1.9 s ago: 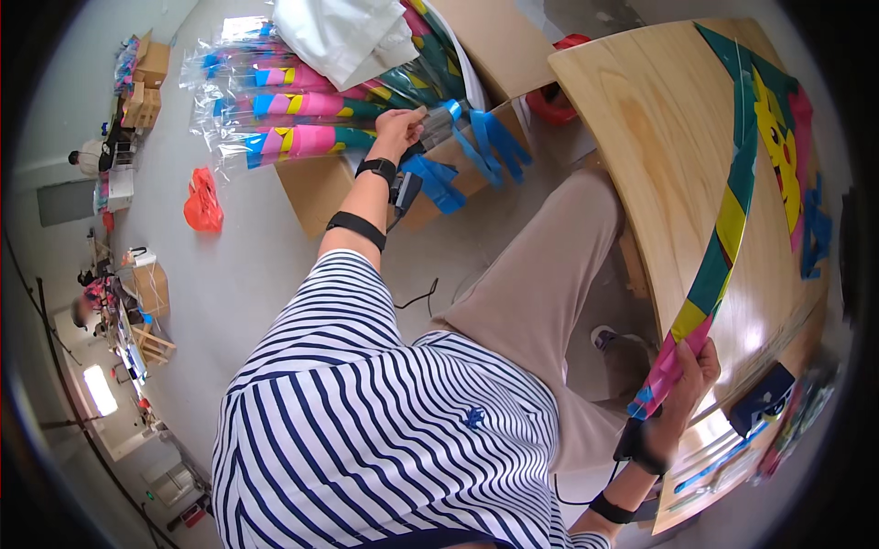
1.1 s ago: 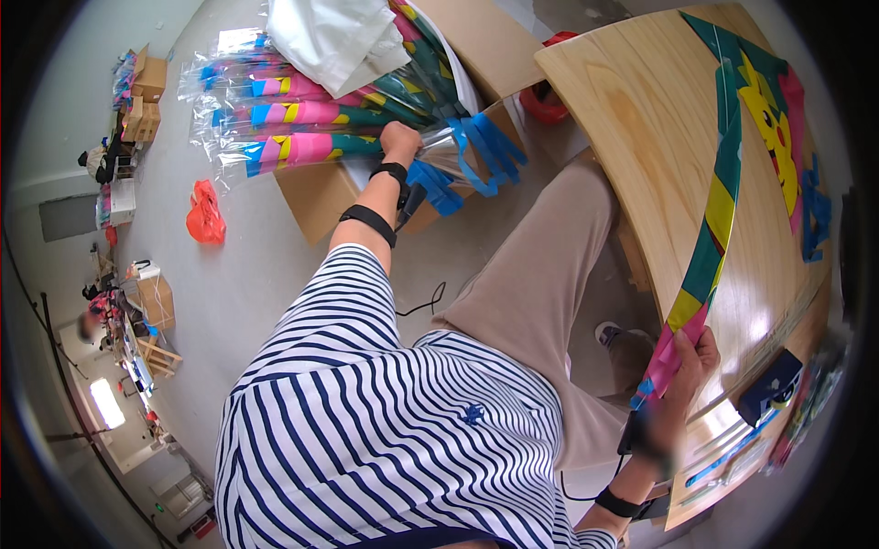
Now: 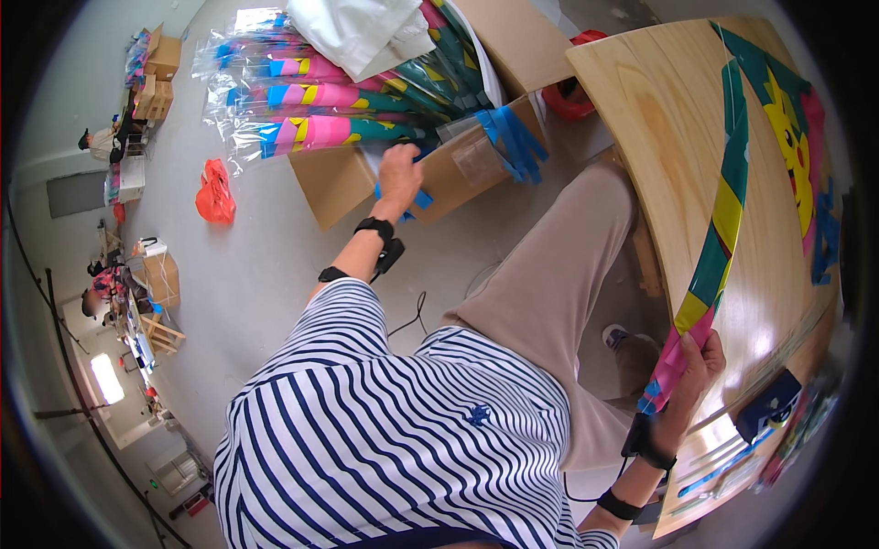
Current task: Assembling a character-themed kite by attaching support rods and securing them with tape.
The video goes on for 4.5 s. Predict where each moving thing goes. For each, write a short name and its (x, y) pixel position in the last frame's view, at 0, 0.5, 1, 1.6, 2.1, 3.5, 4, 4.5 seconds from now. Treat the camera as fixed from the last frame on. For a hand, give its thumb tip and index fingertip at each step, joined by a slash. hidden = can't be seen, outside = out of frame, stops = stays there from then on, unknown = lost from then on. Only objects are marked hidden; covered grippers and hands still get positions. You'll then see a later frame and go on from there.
rolled green, yellow and pink kite: (722, 233) (730, 245) (726, 239) (800, 253) (824, 336) (754, 291) (783, 307) (758, 313)
clear plastic sleeve: hidden (421, 143) (420, 131) (571, 152) (800, 249) (699, 87) hidden hidden
left hand: (420, 165)/(413, 155) (420, 144)/(408, 138) (399, 116)/(396, 118) outside (774, 304)/(765, 311) (719, 114)/(714, 103) unknown
right hand: (688, 334)/(690, 330) (690, 344)/(692, 338) (688, 340)/(691, 338) (735, 343)/(740, 325) (755, 381)/(773, 354) (701, 374)/(704, 364) (731, 360)/(735, 348) (723, 353)/(725, 344)

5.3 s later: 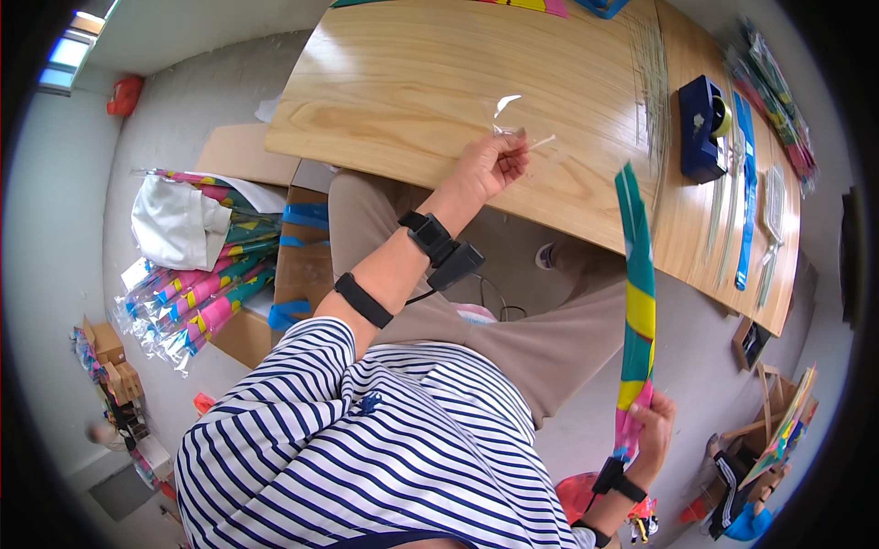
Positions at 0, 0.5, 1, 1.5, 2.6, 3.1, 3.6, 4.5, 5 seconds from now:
rolled green, yellow and pink kite: (640, 316) (619, 336) (596, 324) (587, 325) (584, 322) (568, 308) (566, 278) (512, 191) (538, 94)
clear plastic sleeve: (508, 113) (499, 96) (505, 101) (503, 108) (510, 112) (512, 141) (528, 161) (488, 130) (476, 76)
left hand: (522, 136)/(517, 138) (518, 129)/(510, 131) (524, 140)/(513, 139) (518, 140)/(509, 140) (521, 147)/(511, 147) (520, 156)/(533, 167) (537, 191)/(544, 211) (516, 159)/(521, 158) (468, 45)/(473, 44)
right hand: (633, 410)/(630, 402) (620, 422)/(622, 418) (610, 413)/(609, 407) (603, 414)/(603, 406) (601, 414)/(598, 405) (586, 401)/(584, 391) (584, 373)/(584, 356) (543, 246)/(532, 235) (584, 171)/(572, 155)

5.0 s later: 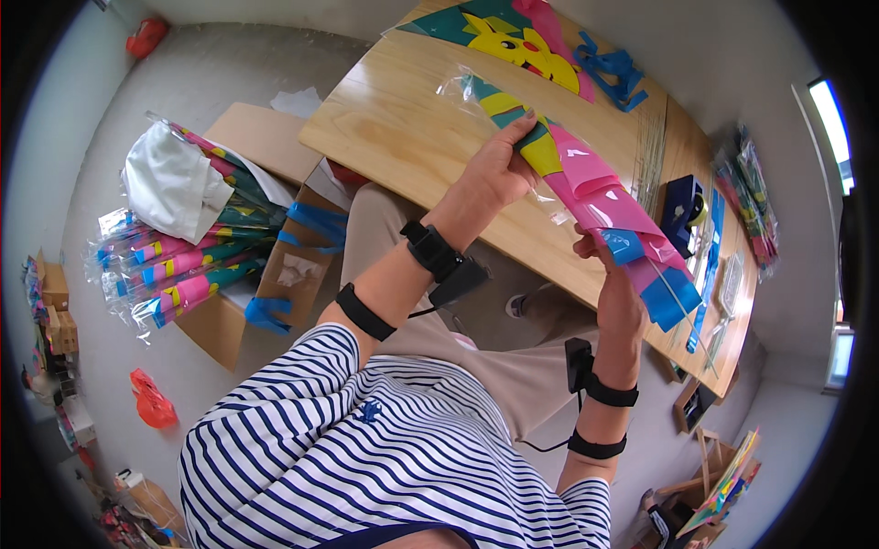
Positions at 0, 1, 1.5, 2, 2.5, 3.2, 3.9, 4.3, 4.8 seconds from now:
rolled green, yellow and pink kite: (566, 167) (511, 107) (502, 116) (499, 120) (550, 118) (562, 129) stops
clear plastic sleeve: (536, 144) (506, 105) (497, 113) (498, 119) (550, 118) (561, 129) (560, 138) stops
left hand: (531, 115)/(532, 114) (564, 148)/(568, 149) (553, 170)/(554, 173) (547, 176)/(547, 174) (498, 180)/(489, 160) (519, 218)/(535, 211) (496, 220)/(517, 214) stops
right hand: (604, 236)/(593, 223) (588, 212)/(609, 210) (574, 242)/(577, 225) (555, 233)/(554, 236) (514, 233)/(508, 240) (533, 252)/(536, 238) (515, 241)/(515, 241) (518, 263)/(520, 255) (517, 237)/(516, 236)

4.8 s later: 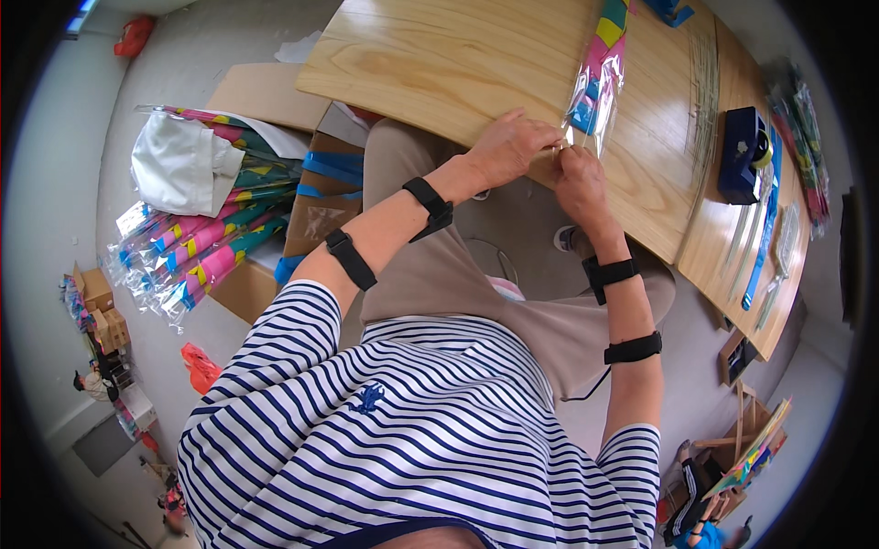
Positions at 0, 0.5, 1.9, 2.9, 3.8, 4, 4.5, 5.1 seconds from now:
rolled green, yellow and pink kite: (604, 47) (605, 54) (614, 68) (614, 68) (614, 68) (614, 68) (614, 68) (620, 59)
clear plastic sleeve: (604, 49) (605, 58) (610, 74) (610, 74) (610, 74) (610, 74) (610, 74) (618, 64)
left hand: (535, 147)/(558, 141) (540, 147)/(560, 141) (536, 216)/(541, 209) (534, 200)/(535, 187) (532, 170)/(538, 158) (546, 180)/(551, 172) (541, 175)/(543, 168) (557, 142)/(572, 118)
right hand: (562, 167)/(561, 166) (546, 270)/(544, 268) (583, 238)/(578, 236) (563, 243)/(564, 235) (574, 244)/(571, 247) (587, 238)/(574, 235) (578, 230)/(578, 242) (584, 179)/(598, 148)

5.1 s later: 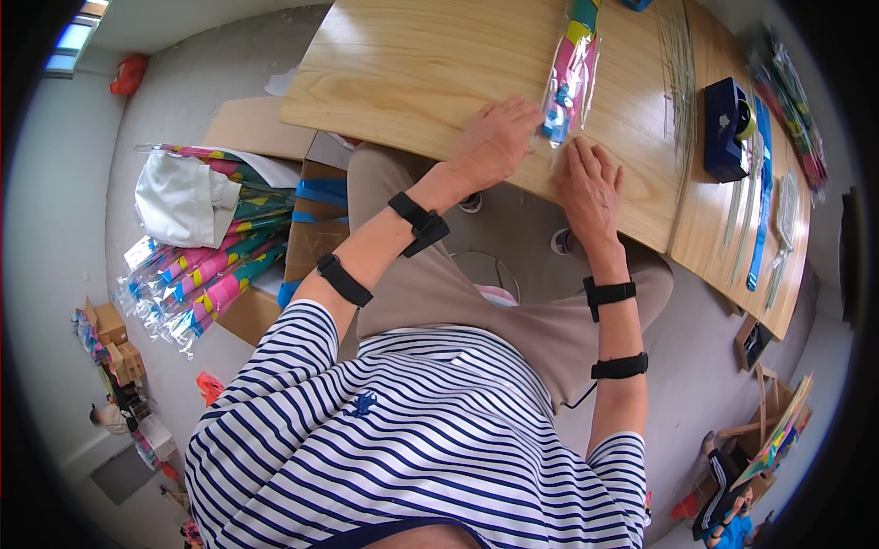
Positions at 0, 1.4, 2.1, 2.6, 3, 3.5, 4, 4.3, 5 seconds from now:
left hand: (529, 143)/(540, 117) (532, 191)/(537, 183) (533, 230)/(557, 204) (531, 232)/(556, 197) (531, 232)/(556, 196) (532, 227)/(556, 192) (534, 227)/(557, 190) (534, 227)/(557, 189) (516, 203)/(535, 178)
right hand: (564, 177)/(573, 144) (575, 205)/(575, 190) (573, 181)/(578, 179) (574, 181)/(579, 180) (575, 182)/(580, 181) (574, 182)/(580, 181) (581, 195)/(590, 175) (551, 222)/(567, 180) (556, 199)/(562, 175)

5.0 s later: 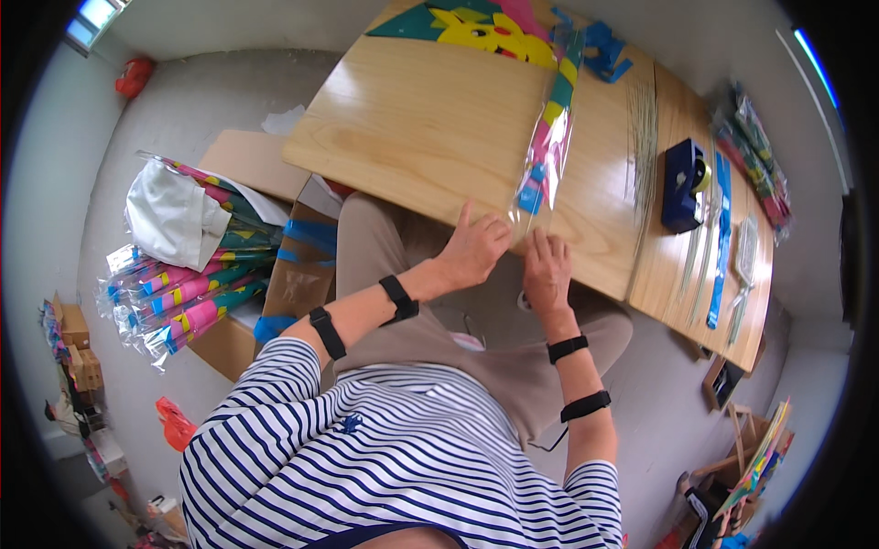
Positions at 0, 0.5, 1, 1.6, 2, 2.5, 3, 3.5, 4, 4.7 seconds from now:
rolled green, yellow and pink kite: (556, 117) (548, 115) (537, 161) (210, 57) (133, 253) (209, 280) stops
clear plastic sleeve: (555, 124) (547, 121) (533, 168) (208, 59) (134, 253) (203, 281) stops
left hand: (489, 259)/(506, 237) (502, 244)/(506, 240) (527, 225)/(550, 174) (219, 33)/(218, 23) (91, 244)/(85, 239) (209, 280)/(204, 285) (242, 223)/(242, 231) (375, 43)/(361, 41) (373, 35)/(367, 32) (376, 16)/(379, 14)
right hand: (525, 256)/(531, 234) (524, 261)/(530, 243) (583, 277)/(576, 257) (623, 200)/(644, 156) (523, 195)/(521, 179) (523, 235)/(525, 230) (522, 185)/(531, 160) (501, 200)/(509, 146) (502, 204)/(508, 148) unknown

